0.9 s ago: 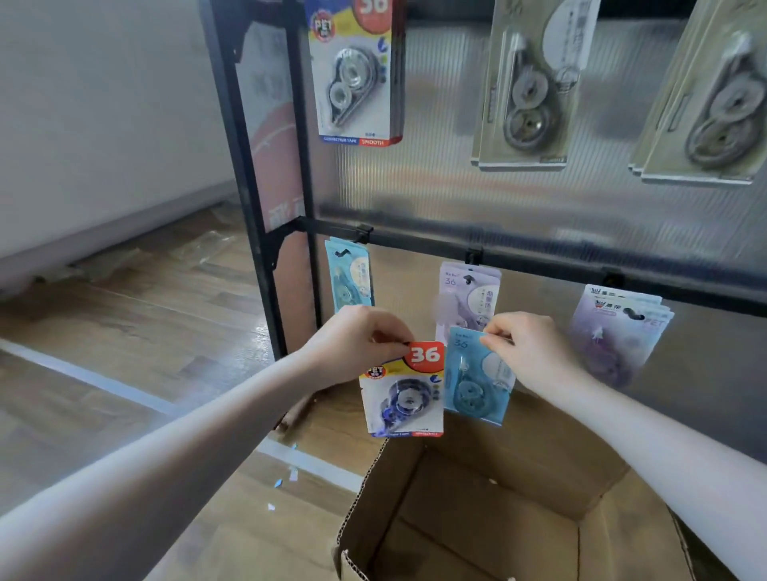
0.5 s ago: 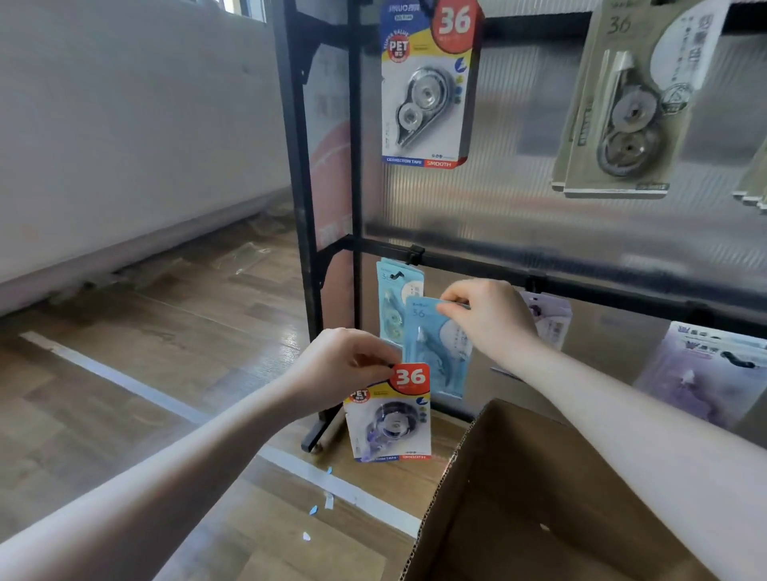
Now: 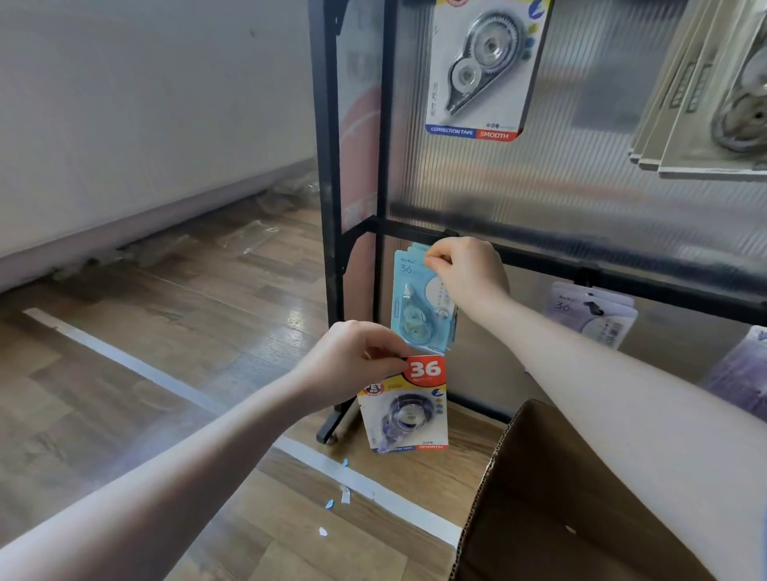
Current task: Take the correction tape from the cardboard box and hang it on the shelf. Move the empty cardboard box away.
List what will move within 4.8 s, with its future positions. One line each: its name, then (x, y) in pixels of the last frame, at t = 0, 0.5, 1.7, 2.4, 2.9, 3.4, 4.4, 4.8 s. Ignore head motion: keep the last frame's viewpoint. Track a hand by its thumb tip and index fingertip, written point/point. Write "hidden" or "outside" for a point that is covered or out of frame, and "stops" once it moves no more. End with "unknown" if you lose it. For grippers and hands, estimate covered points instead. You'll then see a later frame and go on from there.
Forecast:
red, yellow and blue 36 correction tape pack: (406, 405) (413, 417) (507, 421) outside outside outside outside outside
left hand: (406, 363)/(415, 357) (414, 374)/(421, 372) (563, 390)/(572, 389) outside outside outside outside outside
right hand: (429, 252)/(426, 256) (435, 252)/(432, 251) (570, 494)/(553, 487) outside outside outside outside outside

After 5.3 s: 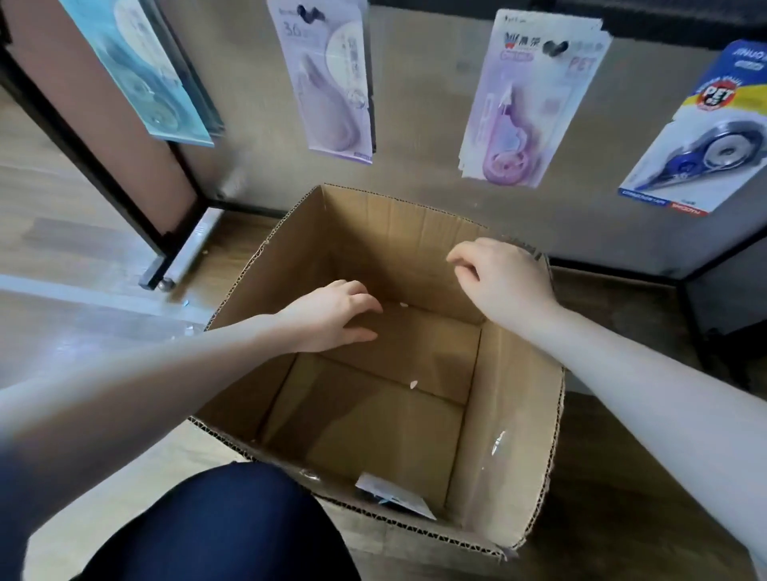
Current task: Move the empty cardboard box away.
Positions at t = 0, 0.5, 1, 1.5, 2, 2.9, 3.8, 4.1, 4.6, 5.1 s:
light blue correction tape pack: (395, 497) (398, 498) (398, 445) (393, 439) (332, 285) (91, 47) (143, 58) (135, 50) stops
left hand: (377, 335)/(381, 308) (381, 489)/(399, 458) (388, 413)/(401, 409) (400, 406)/(395, 404) (325, 225)/(320, 229) outside outside (71, 14)/outside (290, 282)/(262, 211) (259, 339)/(255, 285)
right hand: (462, 260)/(446, 256) (454, 291)/(442, 287) (461, 294)/(449, 292) (479, 291)/(464, 291) (454, 215)/(437, 217) (297, 151)/(291, 142) (336, 181)/(328, 173) (403, 246)/(402, 223) (491, 323)/(513, 256) (535, 321)/(560, 252)

